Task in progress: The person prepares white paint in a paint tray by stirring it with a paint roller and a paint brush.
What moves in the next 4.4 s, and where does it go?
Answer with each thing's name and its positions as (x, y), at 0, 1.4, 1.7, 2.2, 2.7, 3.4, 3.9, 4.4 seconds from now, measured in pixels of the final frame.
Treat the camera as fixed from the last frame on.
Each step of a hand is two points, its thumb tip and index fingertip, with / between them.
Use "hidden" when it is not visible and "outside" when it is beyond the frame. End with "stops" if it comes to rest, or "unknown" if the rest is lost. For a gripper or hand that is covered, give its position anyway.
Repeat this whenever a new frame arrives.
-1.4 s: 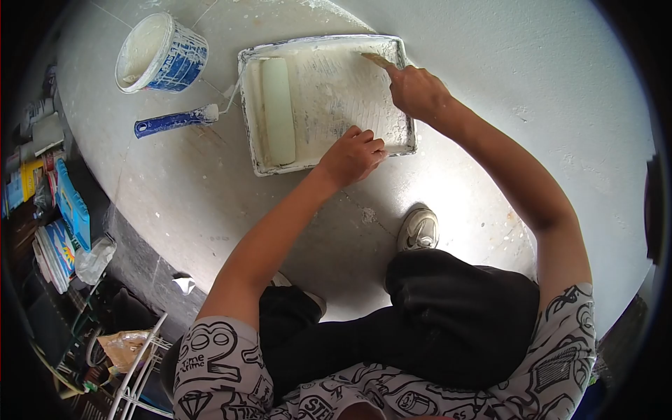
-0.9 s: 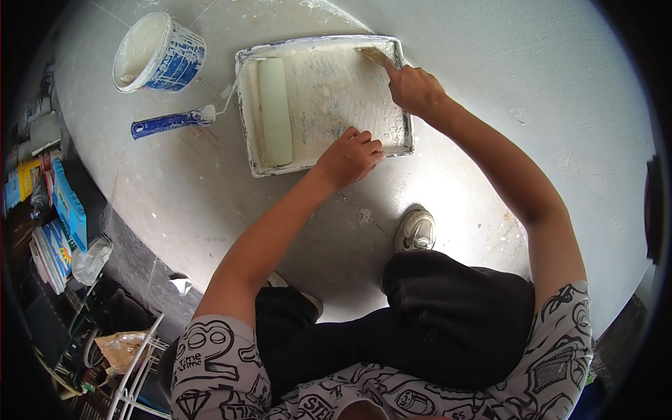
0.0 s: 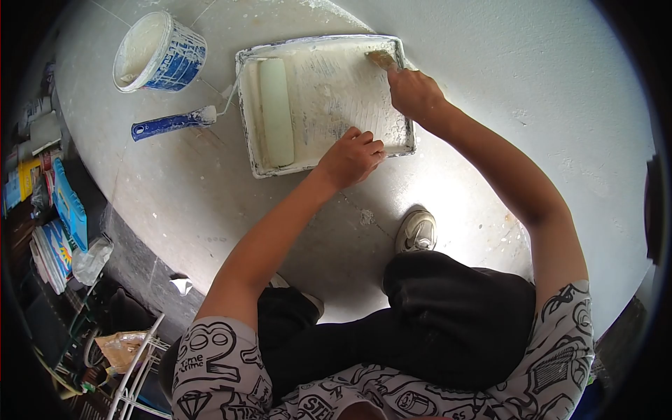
right hand: (400, 85)/(400, 84) (400, 73)/(401, 71) (401, 72)/(401, 69) (407, 71)/(408, 73) (400, 69)/(402, 67) (397, 73)/(401, 71) (397, 72)/(400, 71) (403, 78)/(406, 74)

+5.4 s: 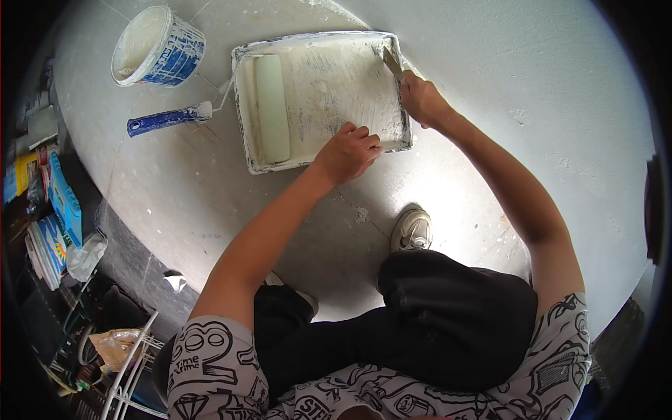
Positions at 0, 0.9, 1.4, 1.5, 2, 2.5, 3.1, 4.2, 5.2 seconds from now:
metal putty knife: (395, 67) (386, 57) (383, 58) (384, 55) (383, 57) (379, 67) (384, 70) (377, 64) (376, 69)
paint-coated roller tray: (321, 100) (321, 95) (319, 96) (319, 95) (319, 95) (317, 96) (318, 96) (316, 95) (309, 93)
left hand: (374, 157)/(376, 153) (376, 150)/(380, 144) (377, 150)/(380, 144) (375, 150)/(379, 144) (376, 149)/(380, 143) (376, 149)/(378, 144) (375, 151)/(378, 146) (376, 147)/(379, 142) (375, 139)/(379, 135)
right hand: (403, 83)/(406, 85) (398, 77)/(398, 71) (401, 86)/(398, 71) (401, 78)/(399, 69) (398, 79)/(396, 65) (395, 91)/(391, 76) (403, 96)/(399, 80) (393, 89)/(391, 78) (398, 90)/(387, 72)

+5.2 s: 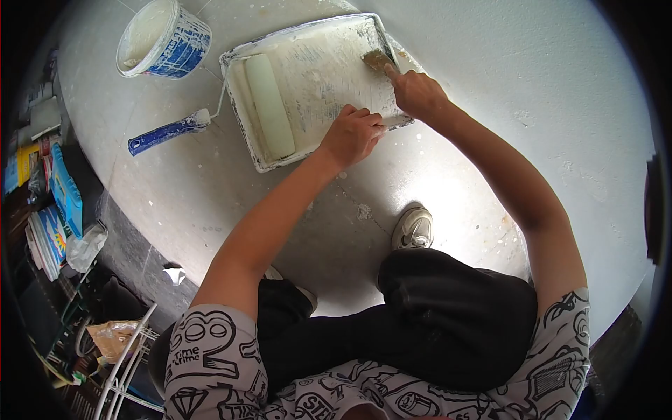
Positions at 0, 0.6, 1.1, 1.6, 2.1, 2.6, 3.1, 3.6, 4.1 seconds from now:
metal putty knife: (382, 66) (386, 77) (384, 65) (385, 71) (384, 76) (373, 68) (367, 60) (361, 66) (352, 50)
paint-coated roller tray: (314, 88) (312, 89) (311, 89) (308, 88) (308, 88) (299, 87) (300, 88) (294, 87) (291, 87)
left hand: (379, 136)/(383, 132) (377, 137)/(380, 132) (377, 135)/(379, 130) (377, 132)/(378, 128) (377, 131)/(377, 128) (374, 119)/(377, 115) (373, 118)/(376, 112) (371, 116)/(374, 111) (369, 110)/(372, 105)
right hand: (403, 88)/(392, 69) (397, 103)/(397, 96) (395, 86)/(393, 76) (398, 89)/(396, 72) (400, 97)/(395, 80) (397, 91)/(384, 70) (392, 83)/(376, 60) (383, 89)/(372, 69) (371, 72)/(361, 53)

